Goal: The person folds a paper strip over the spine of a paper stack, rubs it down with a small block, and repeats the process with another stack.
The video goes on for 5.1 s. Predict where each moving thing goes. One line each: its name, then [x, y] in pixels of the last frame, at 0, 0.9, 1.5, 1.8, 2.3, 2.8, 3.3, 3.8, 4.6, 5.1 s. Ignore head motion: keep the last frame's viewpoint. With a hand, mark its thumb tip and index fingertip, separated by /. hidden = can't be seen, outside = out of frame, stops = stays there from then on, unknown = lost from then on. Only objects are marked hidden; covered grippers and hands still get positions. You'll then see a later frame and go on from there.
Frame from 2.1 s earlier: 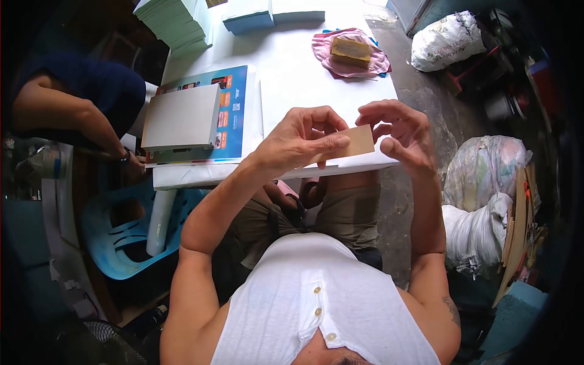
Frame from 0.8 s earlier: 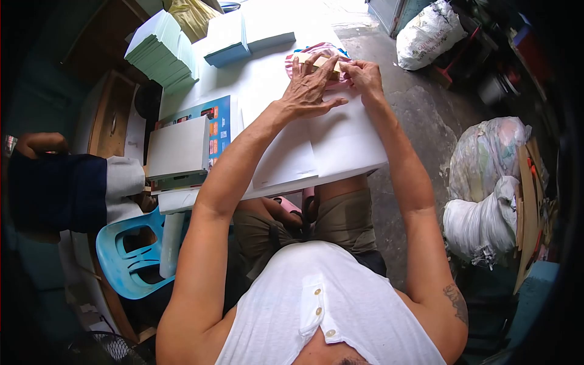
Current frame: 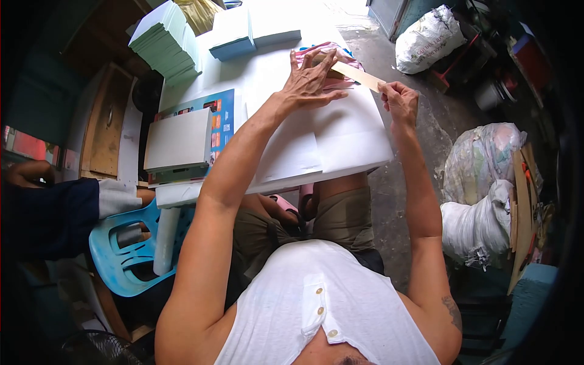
brown paper strip: [351, 73] [324, 50] [330, 60] [341, 66] [361, 72] [388, 95] [346, 171] [281, 190] [286, 182] [287, 180]
left hand: [346, 99]/[337, 58] [331, 43]/[325, 41] [349, 106]/[354, 59] [345, 104]/[349, 56] [346, 95]/[347, 50] [310, 58]/[310, 39] [305, 48]/[287, 27] [242, 196]/[261, 199] [259, 188]/[258, 194] [258, 187]/[258, 193]
right hand: [380, 83]/[380, 89] [350, 69]/[348, 67] [350, 68]/[349, 70] [362, 74]/[361, 77] [388, 86]/[388, 89] [417, 116]/[417, 116] [392, 177]/[400, 171] [322, 183]/[326, 189] [323, 174]/[327, 180] [323, 171]/[326, 180]

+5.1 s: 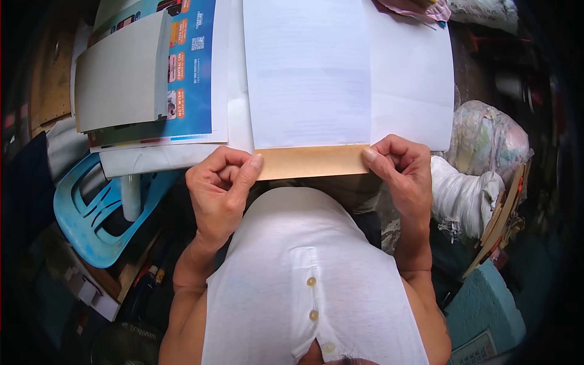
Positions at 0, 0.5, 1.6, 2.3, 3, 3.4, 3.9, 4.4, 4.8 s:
brown paper strip: [312, 162] [312, 161] [308, 161] [310, 161] [312, 160] [311, 161] [309, 159] [314, 154] [315, 148]
left hand: [256, 158]/[254, 168] [255, 156]/[255, 168] [261, 157]/[256, 171] [259, 156]/[254, 171] [257, 154]/[254, 170] [259, 153]/[255, 167] [253, 155]/[241, 161] [311, 146]/[315, 71] [310, 150]/[324, 76]
right hand: [367, 149]/[366, 162] [367, 147]/[367, 162] [370, 146]/[376, 163] [368, 146]/[374, 164] [365, 144]/[368, 163] [367, 142]/[373, 162] [379, 141]/[388, 158] [326, 142]/[354, 130] [342, 147]/[365, 126]

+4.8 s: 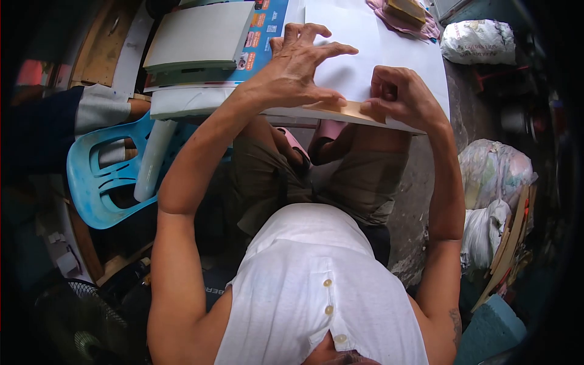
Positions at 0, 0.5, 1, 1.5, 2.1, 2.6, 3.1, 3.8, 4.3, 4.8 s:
brown paper strip: [346, 110] [345, 112] [345, 107] [348, 109] [413, 140] [451, 42] [356, 78] [352, 126] [351, 118] [350, 116]
white paper pad with grey backing: [345, 60] [345, 60] [345, 60] [346, 58] [375, 114] [377, 90] [353, 98] [350, 68] stops
left hand: [342, 112]/[354, 57] [327, 115]/[354, 63] [308, 107]/[338, 51] [347, 48]/[343, 3] [394, 111]/[411, 62] [417, 26]/outside [326, 69]/[340, 54] [336, 123]/[340, 109] [330, 116]/[335, 99] [316, 110]/[329, 90]
right hand: [366, 109]/[381, 98] [367, 110]/[384, 97] [390, 113]/[403, 100] [358, 153]/[368, 142] [398, 147]/[427, 135] [477, 87]/[499, 59] [396, 87]/[400, 75] [373, 124]/[382, 114] [377, 120]/[391, 93] [375, 119]/[393, 85]

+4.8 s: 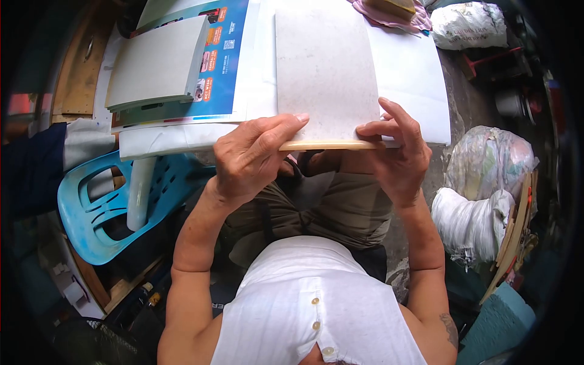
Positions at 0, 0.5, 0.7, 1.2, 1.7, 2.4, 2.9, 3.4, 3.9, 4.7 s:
brown paper strip: [328, 145] [331, 141] [332, 138] [329, 139] [329, 131] [331, 131] [332, 133] [332, 133] [331, 132] [336, 128]
white paper pad with grey backing: [326, 75] [327, 73] [329, 74] [327, 78] [328, 73] [331, 77] [329, 74] [325, 71] [328, 72] [328, 62]
left hand: [289, 139]/[298, 118] [307, 141]/[300, 101] [298, 139]/[300, 99] [283, 141]/[295, 108] [280, 126]/[287, 121] [287, 131]/[286, 126] [287, 131]/[285, 126] [282, 132]/[286, 129] [287, 128]/[288, 117] [324, 127]/[318, 117]
right hand: [361, 141]/[380, 102] [347, 139]/[382, 90] [359, 140]/[390, 85] [378, 148]/[374, 123] [380, 124]/[384, 125] [375, 124]/[382, 124] [377, 125]/[384, 125] [376, 128]/[384, 123] [377, 126]/[375, 112] [358, 125]/[357, 121]

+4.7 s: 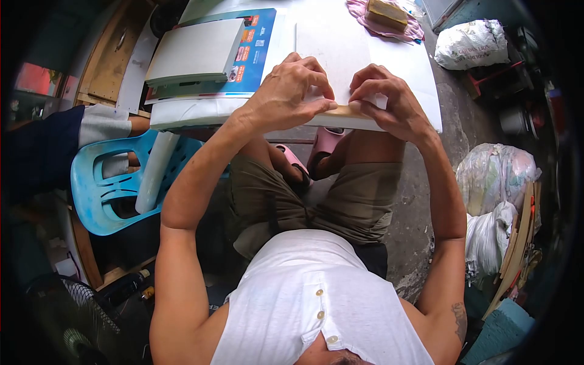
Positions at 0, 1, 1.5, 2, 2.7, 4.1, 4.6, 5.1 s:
brown paper strip: [341, 110] [340, 111] [335, 111] [352, 113] [338, 110] [324, 108] stops
white paper pad with grey backing: [335, 57] [332, 58] [332, 59] [332, 61] [332, 59] [327, 63] stops
left hand: [331, 105]/[327, 99] [328, 108]/[324, 103] [319, 91]/[327, 81] [350, 111]/[340, 93] [335, 89]/[338, 75] [307, 121]/[308, 105] [305, 111]/[304, 100] [294, 114]/[291, 85]
right hand: [359, 106]/[357, 103] [355, 109]/[359, 102] [362, 93]/[352, 64] [360, 110]/[356, 82] [361, 104]/[361, 79] [348, 126]/[340, 103] [344, 127]/[347, 102] [315, 131]/[306, 100]

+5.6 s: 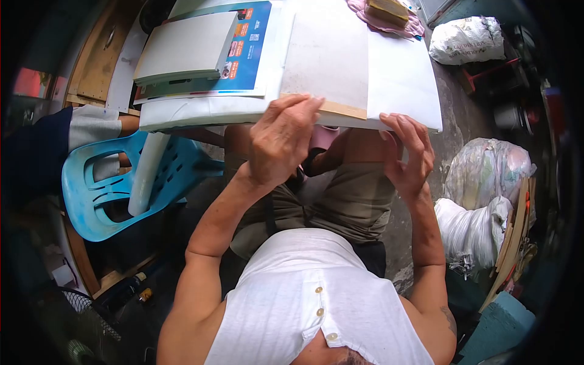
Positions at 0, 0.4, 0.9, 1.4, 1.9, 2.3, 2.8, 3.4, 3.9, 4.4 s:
brown paper strip: [328, 107] [321, 105] [319, 105] [316, 106] [323, 89] hidden hidden hidden hidden hidden
white paper pad with grey backing: [328, 62] [323, 61] [321, 60] [314, 54] [277, 49] outside [169, 53] [173, 37] stops
left hand: [314, 118]/[324, 98] [345, 121]/[357, 110] [289, 115]/[295, 102] [306, 131]/[296, 98] [289, 98]/[297, 54] [97, 13]/outside [144, 85]/[132, 64] [149, 35]/[141, 7] outside outside
right hand: [387, 129]/[397, 114] [366, 120]/[379, 109] [363, 122]/[371, 108] [364, 124]/[361, 111] [349, 98]/[359, 56] outside [216, 85]/[212, 47] [274, 55]/[277, 51] [294, 39]/[303, 34] [291, 40]/[291, 29]

